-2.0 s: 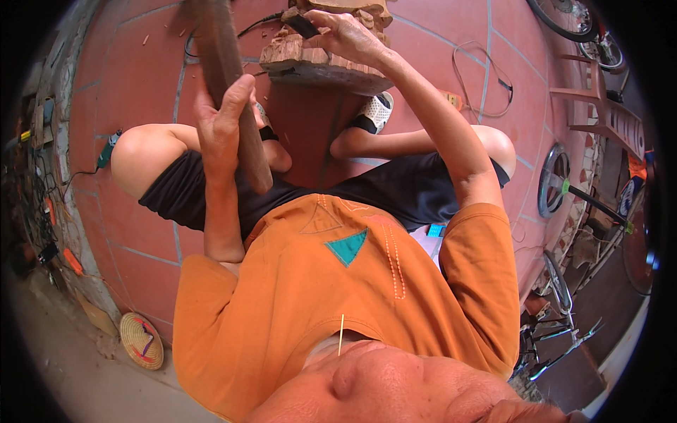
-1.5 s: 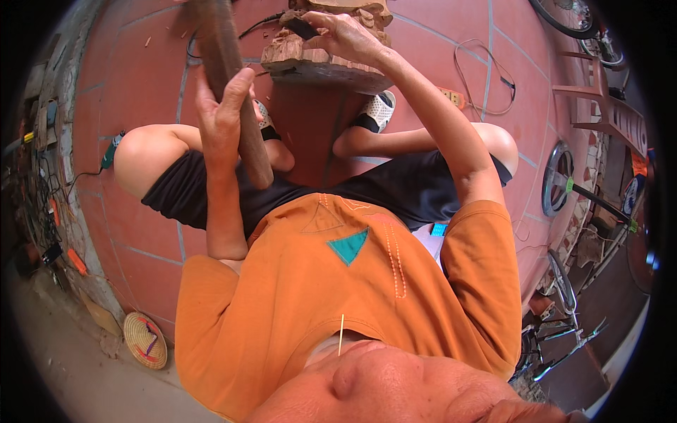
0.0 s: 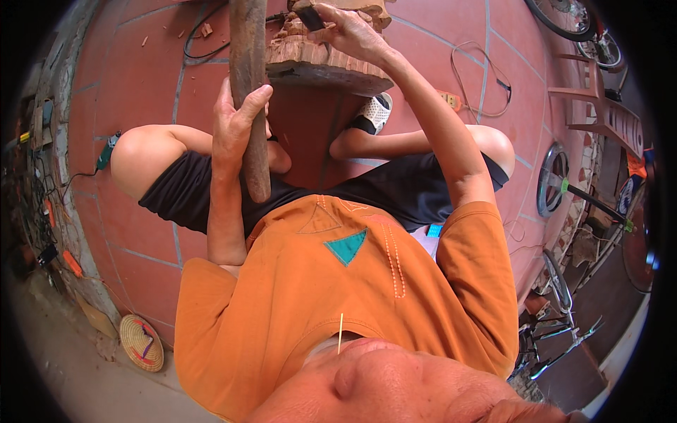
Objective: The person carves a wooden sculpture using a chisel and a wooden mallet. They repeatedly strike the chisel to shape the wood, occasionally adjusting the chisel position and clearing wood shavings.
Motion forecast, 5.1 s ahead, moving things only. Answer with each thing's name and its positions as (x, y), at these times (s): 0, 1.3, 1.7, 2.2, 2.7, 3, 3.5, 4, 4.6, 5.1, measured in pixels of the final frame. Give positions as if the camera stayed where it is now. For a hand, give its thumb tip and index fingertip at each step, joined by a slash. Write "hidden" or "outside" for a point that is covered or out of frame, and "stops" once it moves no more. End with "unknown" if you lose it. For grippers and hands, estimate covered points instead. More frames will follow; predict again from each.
long wooden mallet: (248, 76) (268, 73) (267, 71) (254, 72) (256, 72) (253, 70) (245, 64) (240, 74) (288, 8) (337, 26)
dark-handled chisel: (311, 19) (312, 23) (309, 26) (320, 19) (318, 21) (312, 26) (314, 25) (347, 25) (373, 44) (353, 48)
left hand: (267, 86)/(260, 85) (283, 85)/(274, 79) (285, 83)/(275, 78) (276, 83)/(266, 80) (279, 85)/(268, 78) (283, 79)/(269, 69) (279, 75)/(261, 65) (262, 85)/(254, 81) (304, 37)/outside (344, 48)/(341, 8)
right hand: (311, 33)/(299, 15) (312, 39)/(304, 20) (308, 40)/(305, 17) (323, 34)/(309, 10) (319, 40)/(313, 17) (317, 40)/(310, 17) (320, 37)/(309, 15) (340, 34)/(337, 21) (358, 45)/(364, 37) (355, 43)/(359, 37)

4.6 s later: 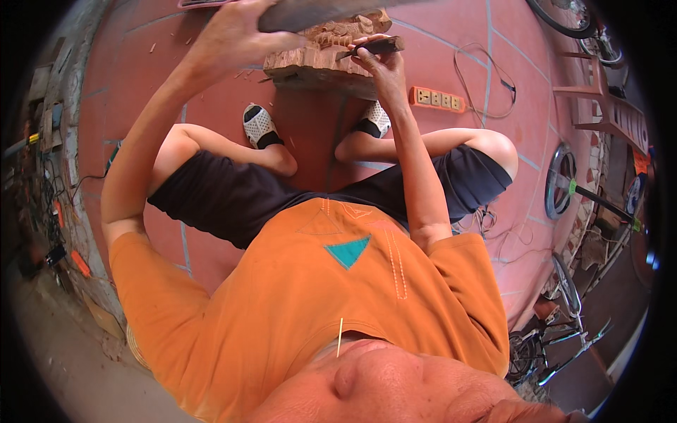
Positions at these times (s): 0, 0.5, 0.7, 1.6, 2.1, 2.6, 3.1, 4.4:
long wooden mallet: (286, 15) (335, 31) (351, 11) (343, 14) (335, 31) (338, 33) (340, 25) (340, 46)
dark-handled chisel: (373, 48) (354, 52) (372, 46) (378, 53) (375, 55) (378, 55) (372, 51) (357, 64)
left hand: (301, 41)/outside (342, 51)/(339, 13) (362, 34)/outside (353, 35)/outside (346, 55)/(339, 20) (342, 54)/(337, 22) (351, 48)/(342, 9) (342, 65)/(342, 35)

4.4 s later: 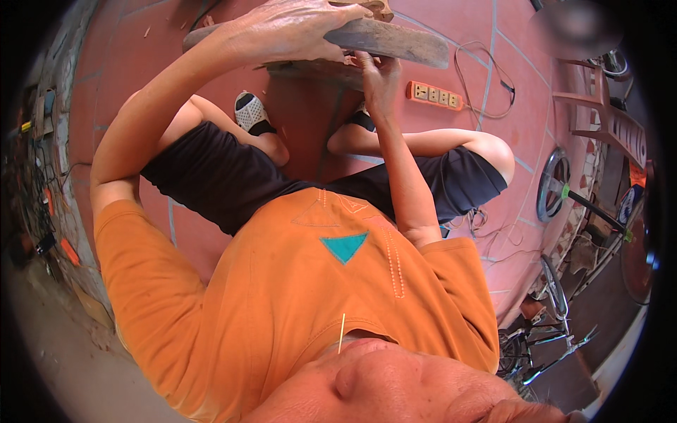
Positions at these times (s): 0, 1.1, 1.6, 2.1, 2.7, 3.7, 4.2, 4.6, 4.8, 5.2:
long wooden mallet: (338, 35) (327, 8) (347, 21) (334, 35) (325, 21) (335, 18) (332, 22) (321, 3) (331, 4) (326, 7)
dark-handled chisel: (355, 54) (380, 57) (373, 52) (353, 56) (369, 53) (366, 47) (366, 49) (379, 48) (374, 43) (368, 38)
left hand: (340, 55)/(341, 24) (338, 31)/outside (351, 48)/(357, 0) (341, 52)/(358, 13) (333, 43)/(339, 5) (347, 42)/outside (345, 44)/(347, 8) (321, 24)/outside (339, 28)/outside (330, 24)/outside
right hand: (357, 49)/(366, 40) (368, 52)/(376, 47) (354, 51)/(362, 43) (355, 50)/(365, 40) (350, 52)/(358, 45) (350, 45)/(360, 38) (353, 45)/(361, 38) (369, 42)/(376, 38) (359, 41)/(369, 34) (353, 35)/(361, 28)

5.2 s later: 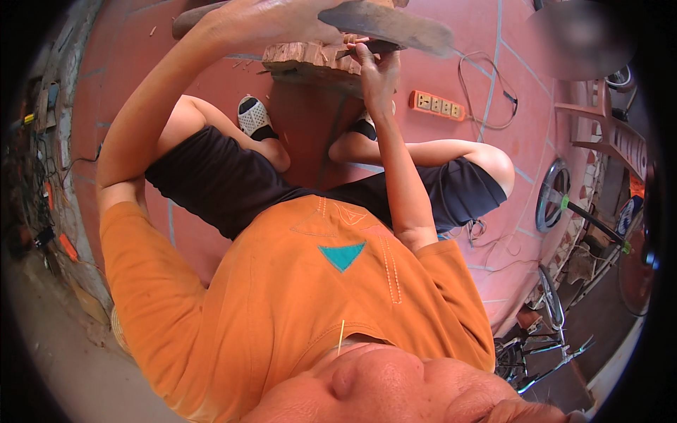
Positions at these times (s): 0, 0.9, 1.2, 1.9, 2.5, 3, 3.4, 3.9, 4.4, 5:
long wooden mallet: (333, 16) (269, 30) (232, 73) (261, 84) (246, 71) (254, 72) (264, 75) (239, 71) (219, 69) (222, 68)
dark-handled chisel: (373, 48) (365, 25) (335, 11) (309, 17) (305, 24) (309, 24) (307, 26) stops
left hand: (337, 34)/outside (310, 10)/outside (256, 80)/(250, 56) (283, 100)/(272, 89) (276, 85)/(258, 68) (277, 84)/(263, 68) (284, 88)/(269, 72) (261, 79)/(250, 64) (246, 74)/(237, 64) (260, 75)/(245, 63)
right hand: (358, 44)/(367, 37) (344, 28)/(358, 22) (317, 27)/(326, 12) (306, 36)/(309, 11) (310, 39)/(302, 12) (311, 39)/(302, 12) (304, 44)/(302, 16) stops

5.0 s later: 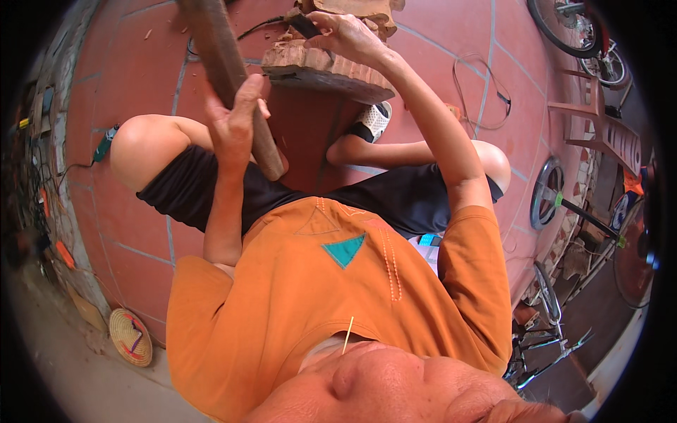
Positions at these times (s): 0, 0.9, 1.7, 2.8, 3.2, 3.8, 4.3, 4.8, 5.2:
long wooden mallet: (226, 72) (250, 81) (258, 83) (244, 82) (261, 80) (260, 75) (270, 75) (271, 79) (247, 79)
dark-handled chisel: (305, 26) (344, 21) (312, 33) (348, 19) (329, 20) (320, 24) (312, 29) (310, 26) (351, 18)
left hand: (264, 81)/(249, 68) (272, 87)/(263, 82) (278, 96)/(265, 79) (268, 90)/(257, 79) (283, 94)/(271, 79) (284, 90)/(269, 68) (288, 86)/(270, 70) (289, 89)/(279, 82) (268, 85)/(260, 81)
right hand: (306, 45)/(305, 22) (335, 37)/(334, 22) (310, 50)/(310, 25) (339, 32)/(333, 15) (326, 34)/(320, 11) (315, 43)/(320, 22) (310, 45)/(306, 22) (310, 42)/(308, 21) (346, 28)/(342, 14)

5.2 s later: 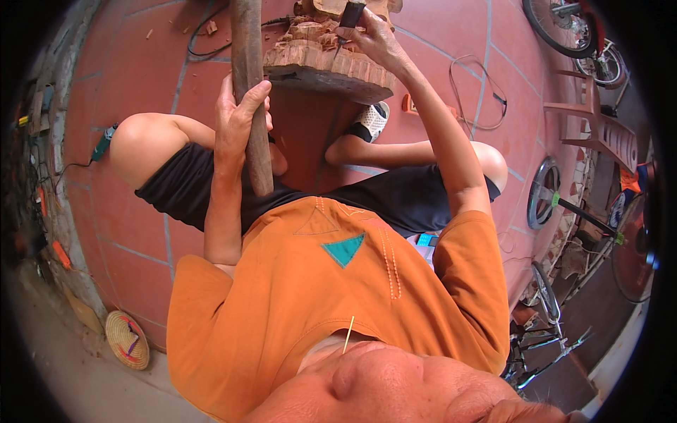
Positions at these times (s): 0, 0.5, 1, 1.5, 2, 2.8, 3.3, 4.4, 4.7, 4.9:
long wooden mallet: (248, 76) (268, 76) (292, 20) (372, 31) (360, 37) (358, 30) (370, 31) (346, 39) (315, 8) (321, 2)
dark-handled chisel: (349, 18) (367, 34) (378, 55) (388, 57) (371, 58) (381, 63) (383, 65) (370, 65) (377, 60) (378, 63)
left hand: (269, 81)/(261, 78) (288, 90)/(275, 72) (321, 39)/outside (373, 57)/(397, 13) (361, 52)/(388, 16) (367, 53)/(397, 5) (372, 53)/(405, 9) (343, 50)/(369, 21) (317, 21)/outside (333, 23)/outside
right hand: (344, 28)/(341, 15) (349, 42)/(353, 29) (359, 52)/(367, 45) (356, 54)/(362, 45) (356, 55)/(365, 47) (356, 57)/(366, 51) (356, 58)/(362, 53) (357, 60)/(363, 53) (366, 54)/(364, 52) (369, 56)/(366, 53)

